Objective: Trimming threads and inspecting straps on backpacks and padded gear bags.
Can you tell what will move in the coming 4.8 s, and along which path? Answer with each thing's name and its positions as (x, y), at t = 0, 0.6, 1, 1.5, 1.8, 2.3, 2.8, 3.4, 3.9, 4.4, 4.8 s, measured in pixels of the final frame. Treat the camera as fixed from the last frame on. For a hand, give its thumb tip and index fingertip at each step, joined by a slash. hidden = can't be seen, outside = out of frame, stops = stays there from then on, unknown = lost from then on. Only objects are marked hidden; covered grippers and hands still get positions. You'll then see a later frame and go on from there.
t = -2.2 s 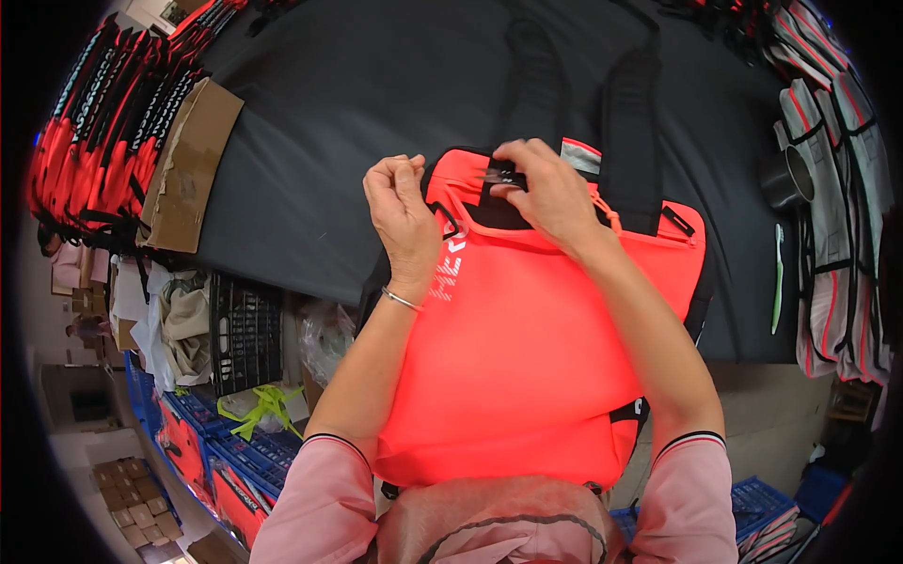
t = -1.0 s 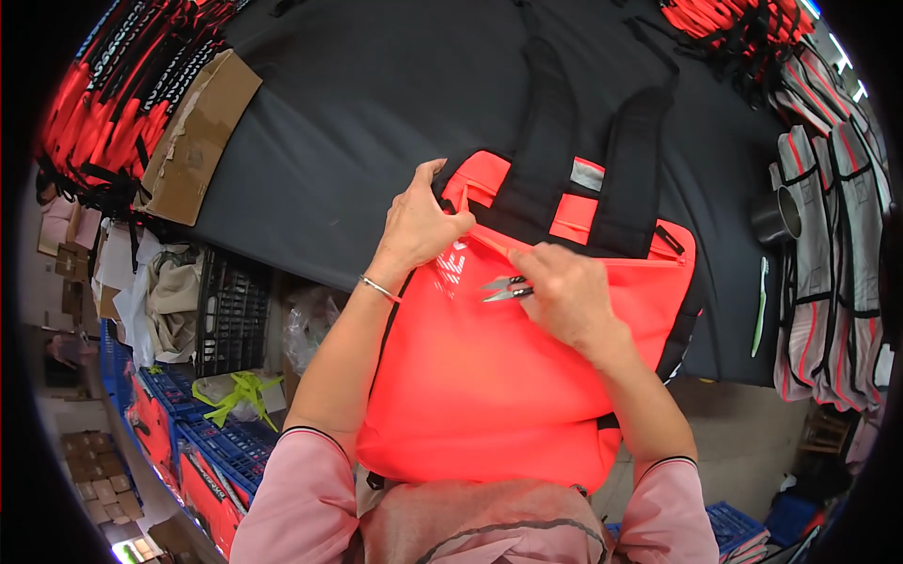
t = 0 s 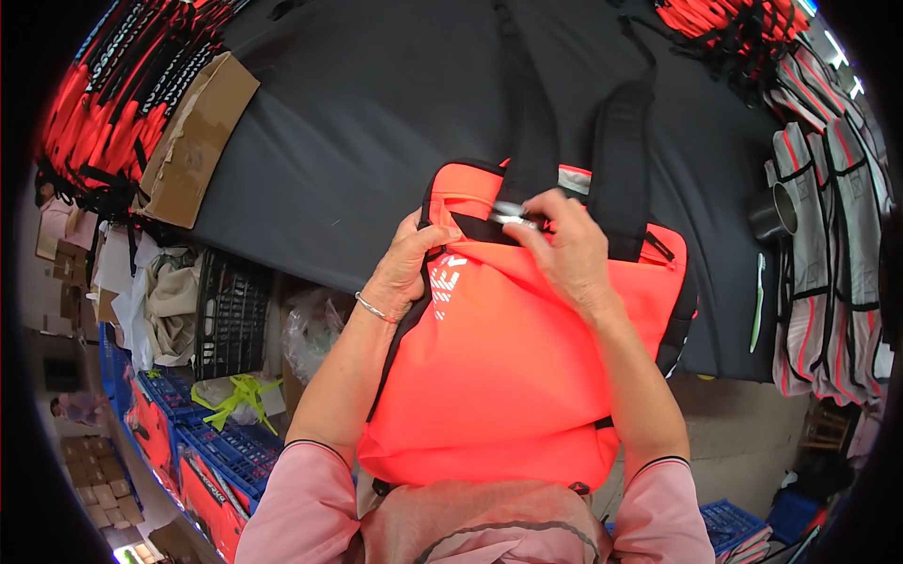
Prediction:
neon orange backpack with black straps: (515, 338) (522, 321) (534, 325) (504, 343) (490, 340) (515, 327) (531, 336) (532, 333) (529, 334) (522, 336) (519, 342)
black thread snips with orange cord: (516, 216) (627, 137) (653, 175) (695, 315) (661, 334) (599, 311) (602, 395) (605, 397) (594, 407) (652, 402) (568, 416)
left hand: (457, 228)/(456, 206) (567, 268)/(575, 222) (530, 76)/(542, 107) (614, 325)/(624, 291) (594, 375)/(603, 344) (555, 377)/(555, 357) (558, 380)/(570, 366) (555, 383)/(569, 368) (547, 389)/(565, 373) (467, 436)/(509, 435) (511, 449)/(507, 435)
right hand: (510, 228)/(535, 215) (620, 141)/(641, 141) (635, 166)/(641, 140) (668, 298)/(681, 277) (647, 312)/(647, 320) (604, 322)/(585, 323) (592, 397)/(605, 389) (593, 396)/(603, 391) (582, 404)/(598, 403) (631, 405)/(647, 388) (553, 418)/(562, 415)

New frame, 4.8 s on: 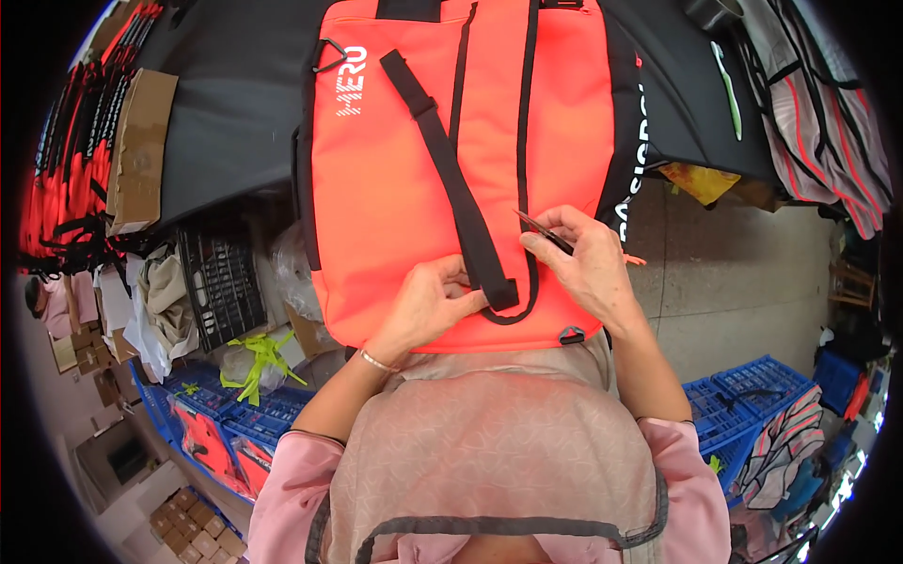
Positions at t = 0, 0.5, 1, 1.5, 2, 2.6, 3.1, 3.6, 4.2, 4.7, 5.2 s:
black thread snips with orange cord: (547, 234) (545, 206) (544, 208) (559, 272) (553, 270) (561, 261) (559, 256) (591, 229) (565, 224) (558, 223) (586, 210)
left hand: (495, 288)/(490, 276) (518, 296)/(501, 249) (470, 266)/(487, 254) (473, 259)/(476, 267) (476, 256)/(487, 256) (488, 253)/(502, 244) (492, 250)/(503, 237) (525, 257)/(525, 229) (524, 256)/(526, 229) (512, 257)/(520, 235) (514, 262)/(523, 237)
right hand: (530, 239)/(541, 235) (514, 208)/(524, 202) (515, 216)/(528, 217) (553, 284)/(568, 253) (553, 282)/(563, 253) (542, 280)/(550, 256) (545, 266)/(559, 244) (564, 236)/(586, 220) (549, 234)/(577, 223) (550, 234)/(574, 221) (556, 226)/(559, 201)

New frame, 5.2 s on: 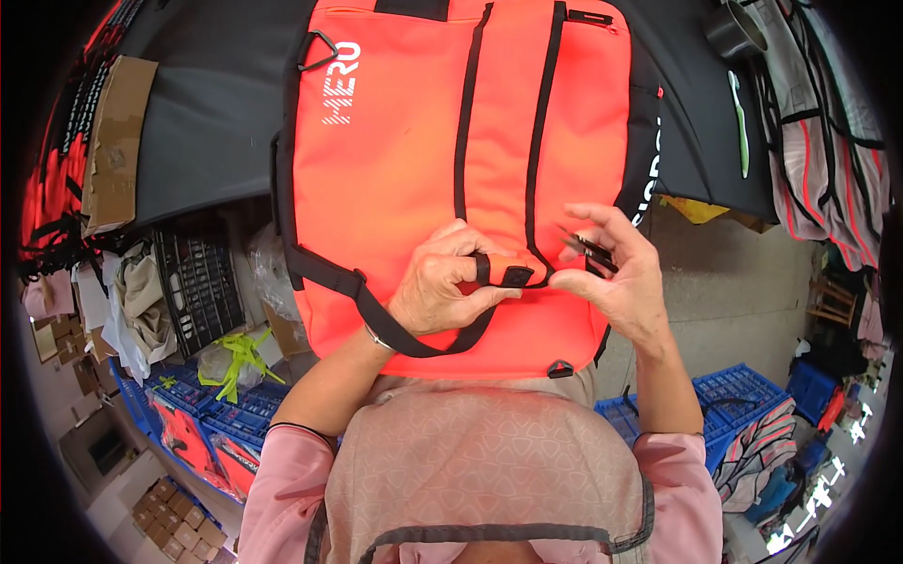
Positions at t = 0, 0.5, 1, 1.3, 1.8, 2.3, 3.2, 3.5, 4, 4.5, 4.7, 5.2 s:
black thread snips with orange cord: (587, 250) (532, 277) (549, 284) (526, 307) (648, 216) (531, 318) (513, 341) (591, 280) (554, 269) (549, 268) (558, 267) (548, 268)
left hand: (506, 292)/(518, 270) (499, 294)/(504, 276) (500, 290)/(515, 271) (494, 289)/(476, 287) (497, 287)/(510, 270) (492, 224)/(514, 229) (502, 260)/(503, 240) (511, 293)/(513, 264) (501, 302)/(516, 267) (504, 305)/(517, 282) stops
right hand: (555, 264)/(559, 236) (535, 279)/(537, 264) (553, 285)/(539, 265) (546, 295)/(545, 282) (616, 215)/(630, 204) (551, 289)/(522, 269) (532, 320)/(511, 310) (571, 297)/(579, 249) (547, 287)/(549, 258) (543, 290)/(543, 263) (550, 291)/(548, 264) (548, 287)/(548, 257)

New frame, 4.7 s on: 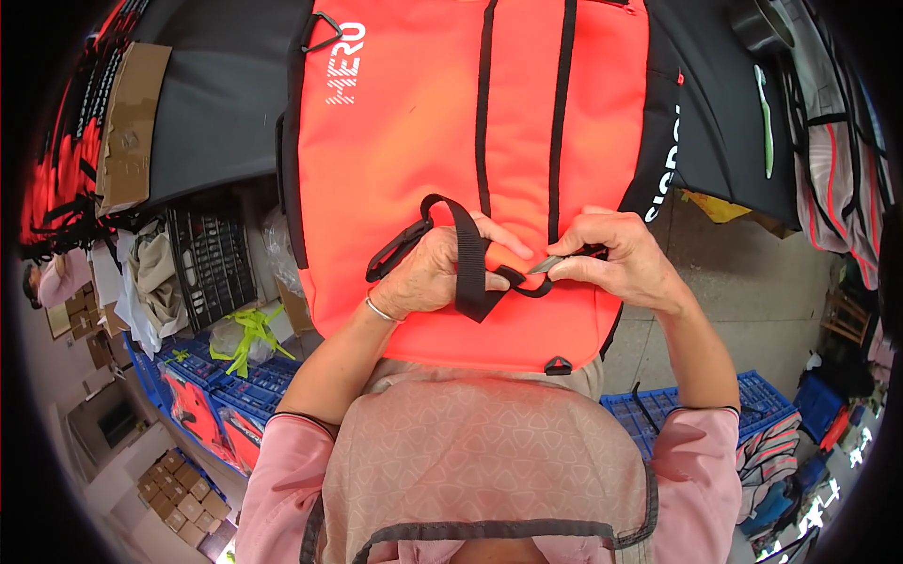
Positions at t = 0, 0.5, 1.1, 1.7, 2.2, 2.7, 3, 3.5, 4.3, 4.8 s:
neon orange backpack with black straps: (473, 166) (472, 169) (472, 167) (474, 170) (473, 156) (464, 149) (455, 156) (471, 159) stops
black thread snips with orange cord: (564, 258) (554, 258) (561, 255) (541, 272) (590, 265) (679, 141) outside (544, 27) outside outside
left hand: (510, 293)/(524, 267) (505, 294)/(524, 269) (507, 286)/(523, 259) (514, 287)/(522, 260) (520, 284)/(530, 245) (412, 376)/(430, 349) (348, 57)/(328, 11) (381, 54)/outside (407, 92)/(409, 76) (405, 88)/(404, 76)
right hand: (555, 283)/(555, 254) (552, 278)/(554, 246) (558, 276)/(560, 252) (557, 274)/(548, 263) (568, 272)/(578, 238) (646, 127)/(655, 120) outside (530, 23)/(531, 1) outside outside

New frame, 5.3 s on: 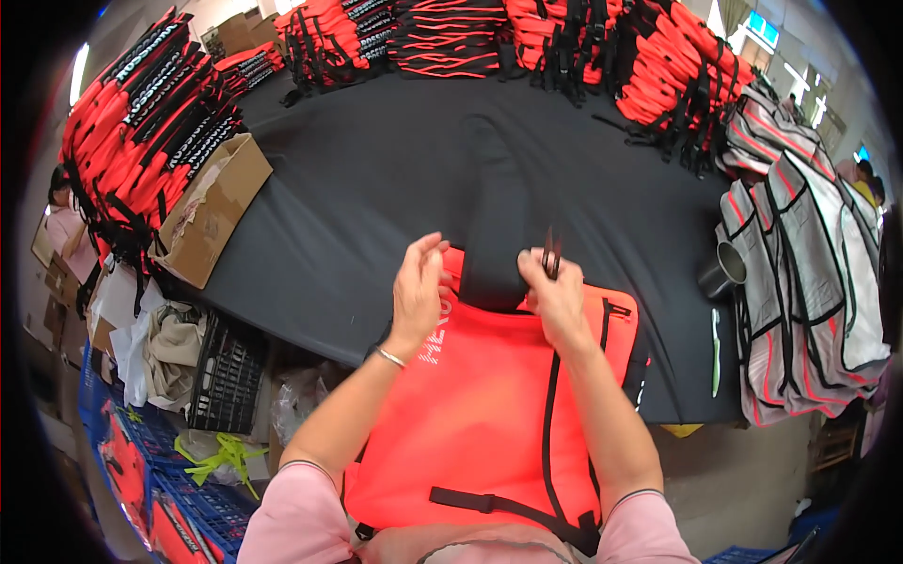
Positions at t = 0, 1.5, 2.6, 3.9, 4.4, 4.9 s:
black thread snips with orange cord: (550, 258) (582, 429) (597, 434) (582, 403) (565, 451) (560, 448)
left hand: (436, 247)/(440, 239) (522, 445)/(521, 428) (496, 487)/(499, 472) (519, 476)/(523, 453) (529, 458)/(537, 445) (532, 463)/(535, 452)
right hand: (522, 254)/(538, 283) (575, 430)/(578, 408) (578, 433)/(585, 423) (550, 404)/(556, 400) (558, 460)/(578, 446) (558, 455)/(578, 444)

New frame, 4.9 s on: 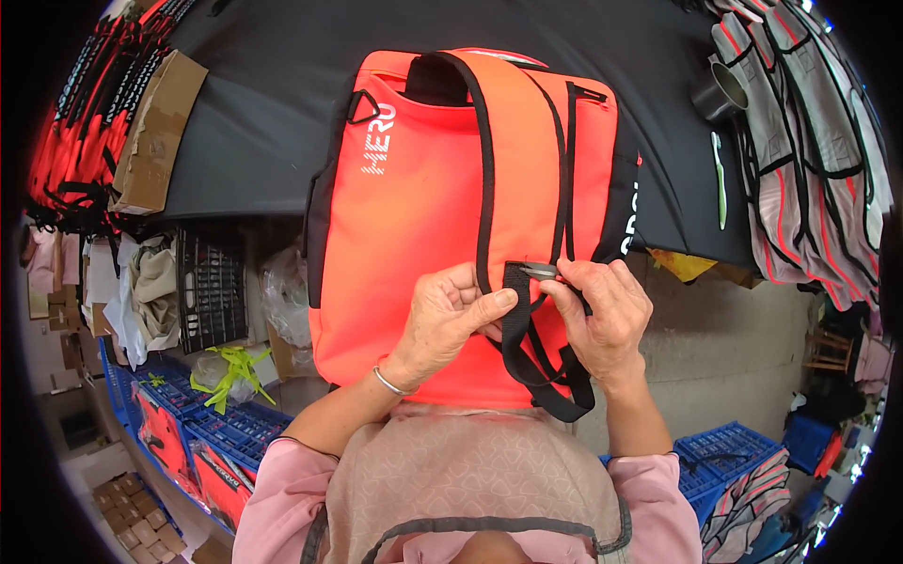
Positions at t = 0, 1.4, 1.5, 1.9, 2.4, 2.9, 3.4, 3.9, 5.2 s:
black thread snips with orange cord: (543, 271) (536, 273) (537, 273) (563, 291) (650, 248) (616, 188) (572, 236) (653, 124) (653, 124)
green and white toothbrush: (720, 180) (720, 180) (720, 180) (720, 180) (720, 180) (720, 180) (720, 180) (720, 180) (734, 115)
left hand: (510, 291)/(515, 278) (507, 294)/(511, 281) (510, 296)/(515, 279) (510, 294)/(515, 282) (362, 327)/(373, 304) (384, 154)/(395, 129) (530, 177)/(539, 119) (507, 203)/(520, 147) (506, 203)/(517, 145)
right hand: (544, 281)/(565, 264) (539, 284)/(558, 266) (541, 283)/(559, 267) (551, 300)/(560, 277) (646, 250)/(656, 239) (598, 174)/(608, 156) (560, 233)/(572, 189) (676, 141)/(684, 125) (751, 117)/(743, 116)

